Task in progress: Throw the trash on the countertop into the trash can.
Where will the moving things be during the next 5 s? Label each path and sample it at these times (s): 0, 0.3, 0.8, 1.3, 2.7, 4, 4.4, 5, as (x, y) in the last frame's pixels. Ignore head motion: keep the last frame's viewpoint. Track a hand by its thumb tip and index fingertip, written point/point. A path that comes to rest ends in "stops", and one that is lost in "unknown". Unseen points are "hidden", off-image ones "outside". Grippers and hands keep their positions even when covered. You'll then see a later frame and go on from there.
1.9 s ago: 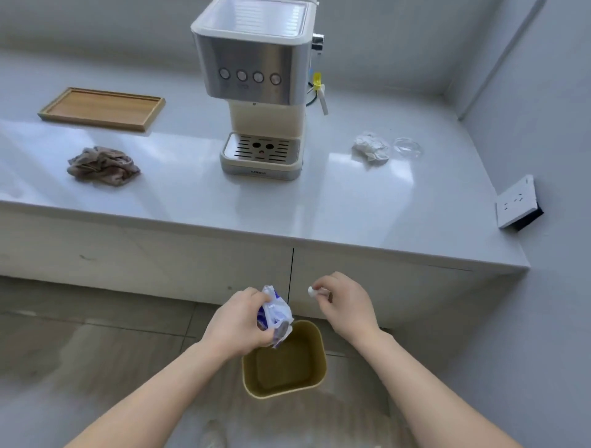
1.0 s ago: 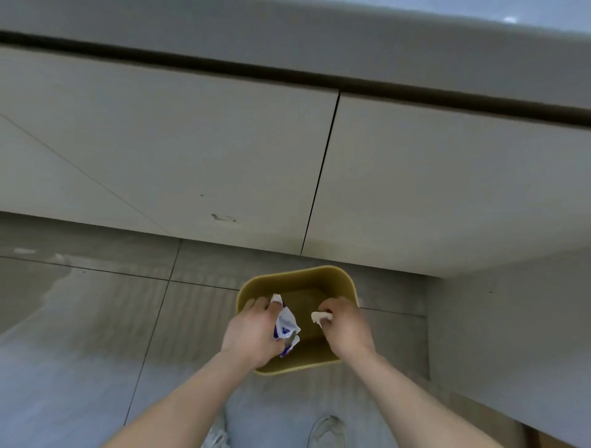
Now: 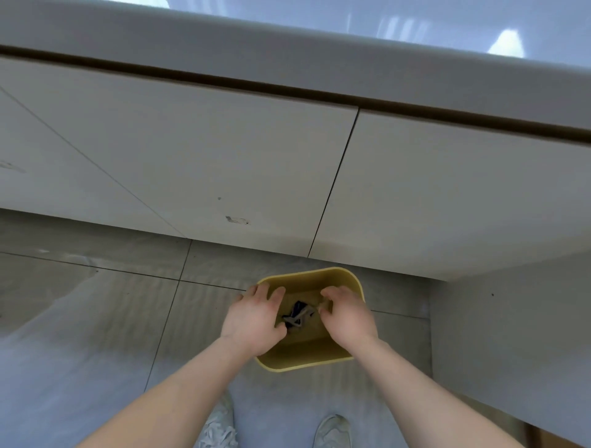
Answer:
left hand: (286, 319)/(281, 285) (279, 318)/(275, 280) (285, 291)/(273, 225) (427, 185)/(374, 2) outside outside outside unknown
right hand: (322, 302)/(322, 288) (328, 303)/(328, 285) (385, 276)/(385, 243) outside outside outside outside unknown

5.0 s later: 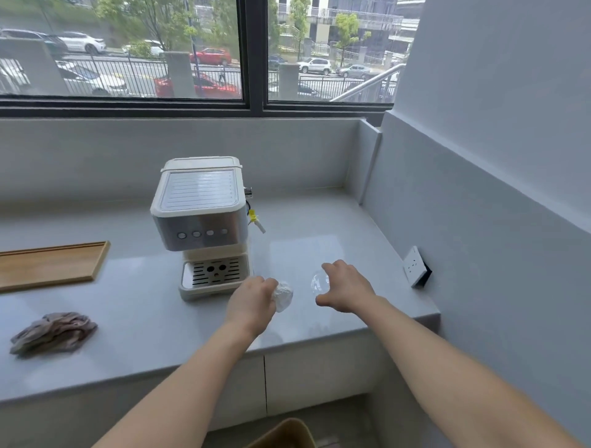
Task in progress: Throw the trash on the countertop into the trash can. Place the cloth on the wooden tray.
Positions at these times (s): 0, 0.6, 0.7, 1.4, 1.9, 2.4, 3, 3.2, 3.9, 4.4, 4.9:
crumpled white tissue: (282, 296) (277, 358) (278, 374) outside outside outside outside outside outside hidden hidden
clear plastic lid: (320, 283) (320, 334) (320, 350) (290, 437) outside outside hidden hidden hidden hidden hidden
left hand: (267, 297)/(272, 286) (263, 366)/(268, 350) (263, 382)/(268, 369) outside outside outside outside outside (215, 447)/(212, 413) (157, 412)/(146, 370) (58, 395)/(41, 353)
right hand: (322, 298)/(326, 278) (323, 352)/(328, 329) (324, 368)/(327, 345) outside/(293, 428) outside outside outside/(284, 444) outside/(282, 439) (258, 412)/(264, 379) (213, 371)/(230, 328) (93, 376)/(128, 322)

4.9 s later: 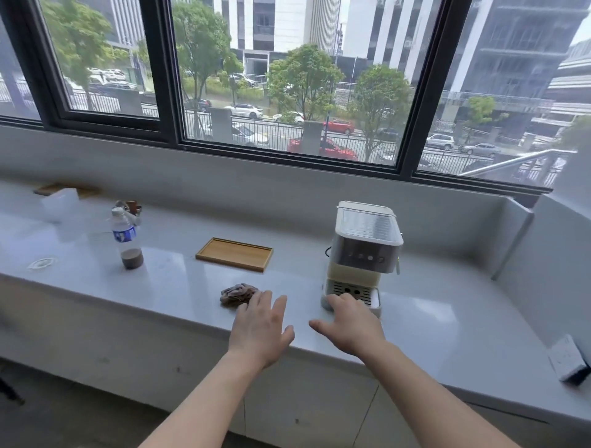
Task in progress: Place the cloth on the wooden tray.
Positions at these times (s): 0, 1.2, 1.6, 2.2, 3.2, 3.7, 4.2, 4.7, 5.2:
crumpled brown cloth: (239, 295) (239, 295) (247, 293) (244, 295) (237, 267) (235, 258) (233, 252) (237, 250) (238, 250)
left hand: (292, 321)/(283, 295) (235, 287)/(237, 272) (235, 291)/(240, 280) (233, 293)/(238, 289) (227, 263)/(236, 262) (229, 255)/(234, 254) (225, 248)/(233, 248) (228, 246)/(236, 244) (228, 246)/(239, 245)
right hand: (312, 319)/(325, 296) (254, 291)/(263, 274) (250, 306)/(255, 281) (255, 300)/(248, 288) (251, 269)/(247, 264) (246, 263)/(242, 256) (243, 254)/(240, 250) (247, 251)/(243, 247) (246, 251)/(244, 247)

